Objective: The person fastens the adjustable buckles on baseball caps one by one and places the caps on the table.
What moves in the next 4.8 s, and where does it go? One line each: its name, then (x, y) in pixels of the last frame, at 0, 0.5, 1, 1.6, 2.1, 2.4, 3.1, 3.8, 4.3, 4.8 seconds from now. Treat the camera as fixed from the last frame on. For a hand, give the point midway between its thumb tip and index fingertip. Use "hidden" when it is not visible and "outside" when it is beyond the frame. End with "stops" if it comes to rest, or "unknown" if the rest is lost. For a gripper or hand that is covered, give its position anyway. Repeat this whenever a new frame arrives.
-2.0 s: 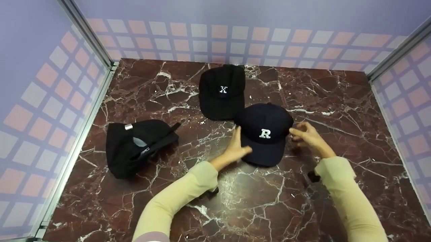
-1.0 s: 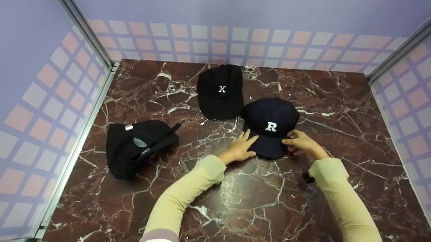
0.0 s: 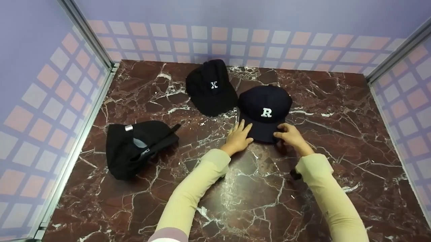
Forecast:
black cap with white R: (138, 148) (138, 148) (138, 148) (138, 148) (134, 147) (134, 147) (166, 148) (192, 147) (198, 147) (203, 153)
left hand: (250, 128) (248, 125) (232, 114) (200, 120) (177, 135) (177, 136) (213, 132) (234, 126) (247, 134) (232, 114)

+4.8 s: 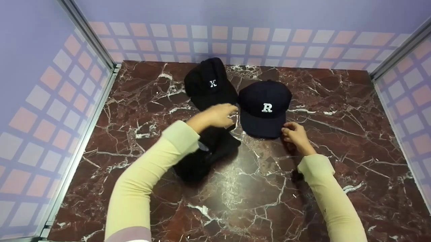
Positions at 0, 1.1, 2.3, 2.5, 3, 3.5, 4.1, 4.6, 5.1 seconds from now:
black cap with white R: (203, 153) (205, 153) (228, 134) stops
left hand: (232, 113) (198, 130) (209, 115) (210, 116) (210, 113) (206, 120) (203, 123) (206, 123) (210, 123)
right hand: (280, 125) (280, 125) (280, 125) (280, 125) (280, 125) (282, 121) (257, 114) (240, 122) (239, 123)

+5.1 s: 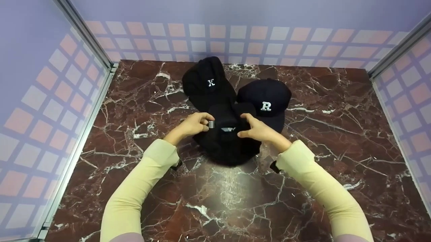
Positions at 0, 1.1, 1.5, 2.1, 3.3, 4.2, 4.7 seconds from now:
black cap with white R: (228, 134) (231, 136) (232, 137) (235, 139) (236, 141) (235, 145) (236, 144)
left hand: (208, 123) (206, 120) (206, 123) (211, 123) (219, 123) (221, 126) (221, 127)
right hand: (237, 122) (243, 136) (242, 133) (241, 132) (238, 154) (224, 148) (232, 149)

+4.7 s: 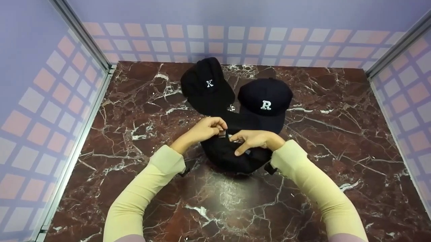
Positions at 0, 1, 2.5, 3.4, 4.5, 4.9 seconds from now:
left hand: (220, 127) (219, 131) (219, 135) stops
right hand: (231, 150) (242, 125) (234, 135) (230, 135) (236, 135) (231, 138)

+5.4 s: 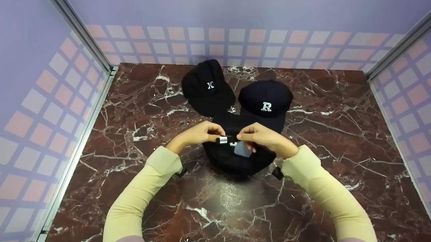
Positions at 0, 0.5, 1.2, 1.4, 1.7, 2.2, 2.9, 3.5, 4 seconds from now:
right hand: (236, 137) (232, 140) (238, 143) (236, 142) (233, 142) (240, 143) (235, 142) (239, 144) (242, 144)

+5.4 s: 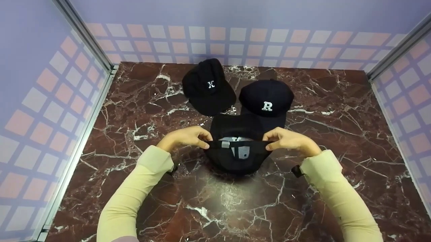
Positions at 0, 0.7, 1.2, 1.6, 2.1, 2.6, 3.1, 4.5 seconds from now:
black cap with white R: (238, 145) (239, 140) (236, 121) (234, 132) (230, 144) (230, 146) (230, 147) (228, 162)
left hand: (207, 144) (209, 116) (201, 97) (207, 102) (209, 118) (214, 117) (220, 118) (227, 126)
right hand: (263, 147) (265, 121) (265, 103) (257, 112) (251, 125) (248, 119) (238, 120) (237, 132)

